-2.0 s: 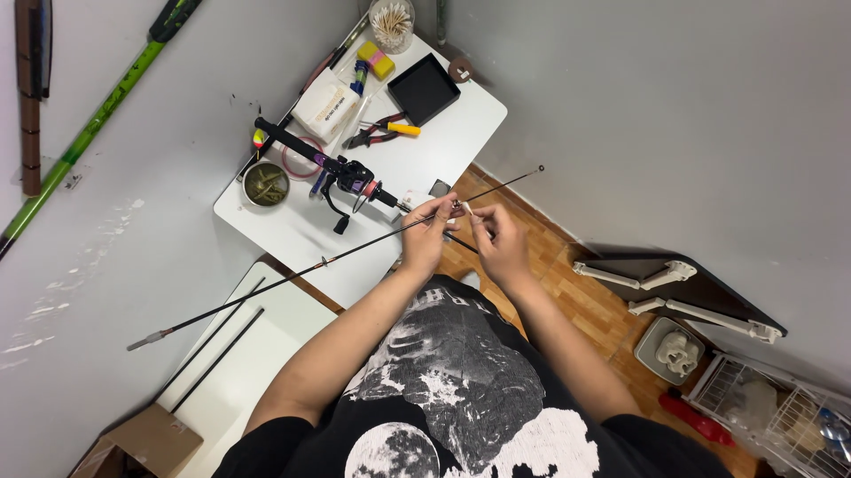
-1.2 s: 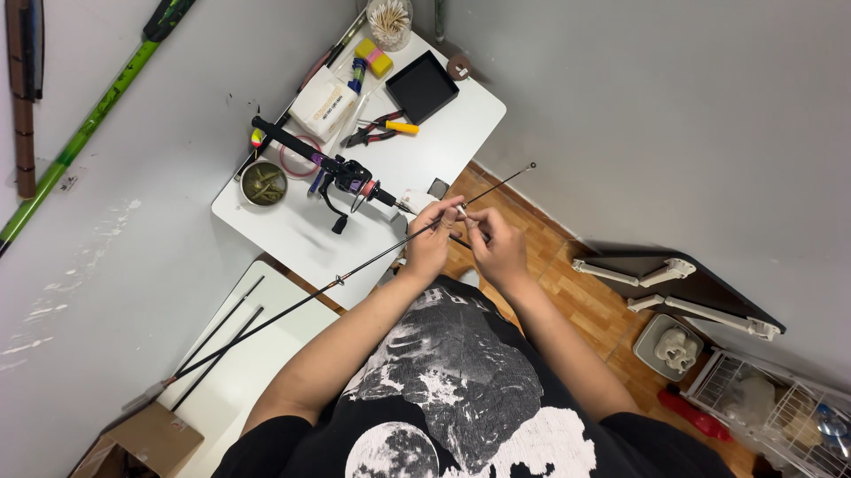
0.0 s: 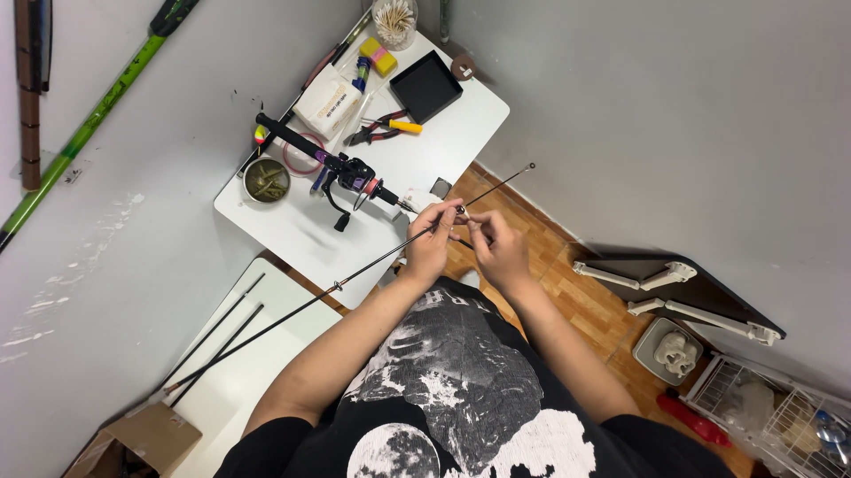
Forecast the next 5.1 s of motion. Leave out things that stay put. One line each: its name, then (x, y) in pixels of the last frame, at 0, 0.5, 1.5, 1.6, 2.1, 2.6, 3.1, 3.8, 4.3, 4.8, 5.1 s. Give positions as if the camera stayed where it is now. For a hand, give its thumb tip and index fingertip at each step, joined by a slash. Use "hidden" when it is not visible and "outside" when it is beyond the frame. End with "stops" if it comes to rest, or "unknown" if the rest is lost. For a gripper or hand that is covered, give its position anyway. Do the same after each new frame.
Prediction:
thin black fishing rod tip section: (338, 285) (328, 280) (318, 272) (315, 275) (322, 278) (321, 281) (330, 281) (334, 289) (302, 288) (290, 295) (289, 306)
white cotton swab: (467, 216) (508, 197) (538, 188) (531, 191) (534, 187) (536, 195) (469, 225) (470, 224) (513, 209) (473, 166) (454, 165)
left hand: (453, 210)/(463, 202) (448, 210)/(459, 203) (445, 211)/(457, 205) (444, 211)/(456, 204) (442, 210)/(452, 199) (454, 218)/(458, 208) (458, 220)/(460, 211) (454, 221)/(460, 213) (439, 231)/(443, 220) (448, 269)/(451, 260) (439, 282)/(443, 277)
right hand: (475, 221)/(477, 219) (507, 201)/(510, 202) (538, 192)/(541, 193) (536, 192)/(539, 193) (535, 194)/(538, 193) (536, 201)/(541, 198) (477, 231)/(475, 228) (475, 233)/(475, 229) (517, 214)/(512, 213) (480, 165)/(480, 165) (461, 164)/(463, 165)

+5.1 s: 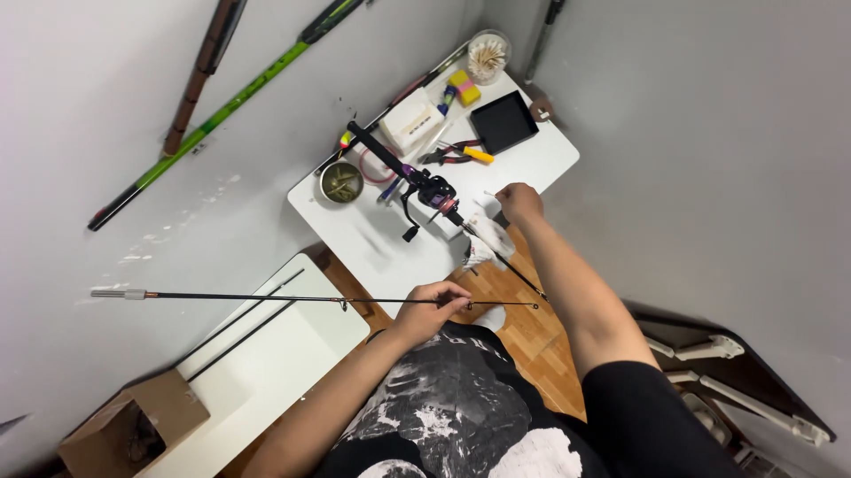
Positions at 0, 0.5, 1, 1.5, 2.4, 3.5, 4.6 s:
thin black fishing rod tip section: (319, 299) (336, 286) (426, 222) (587, 301) (592, 351) (587, 380) (597, 346)
white cotton swab: (491, 195) (463, 190) (431, 185) stops
fishing rod handle section with reel: (436, 193) (436, 193) (436, 193) (436, 193) (407, 211) (418, 213) (381, 223)
left hand: (465, 302)/(469, 297) (477, 305)/(479, 304) (508, 308)/(509, 298) (476, 278)/(482, 268) (394, 224)/(401, 180) (404, 210)/(390, 165) (356, 193)/(361, 197)
right hand: (498, 196)/(500, 196) (474, 177)/(486, 157) (444, 265)/(449, 215) (555, 270)/(537, 252) (557, 307)/(551, 295) (517, 309)/(518, 303) (537, 286)/(531, 278)

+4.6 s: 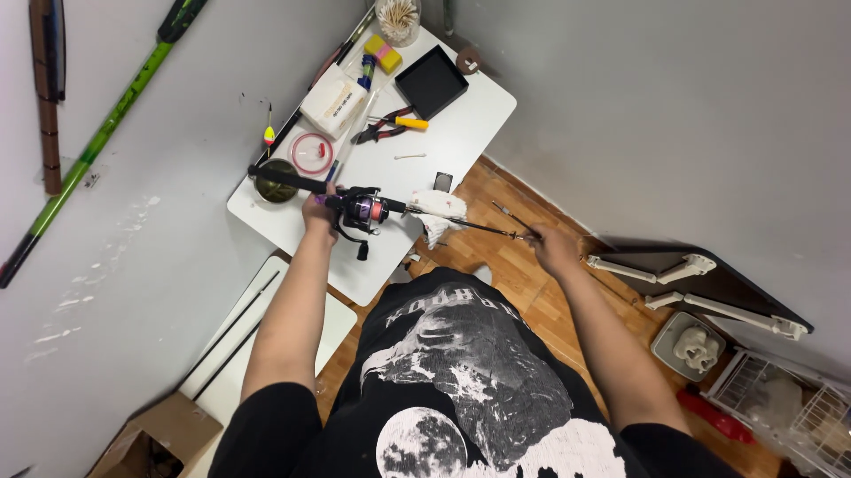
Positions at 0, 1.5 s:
thin black fishing rod tip section: (601, 285) (598, 204)
fishing rod handle section with reel: (360, 206) (371, 241)
left hand: (332, 182)/(339, 186) (340, 256)/(339, 250)
right hand: (532, 239)/(526, 233) (528, 180)/(523, 181)

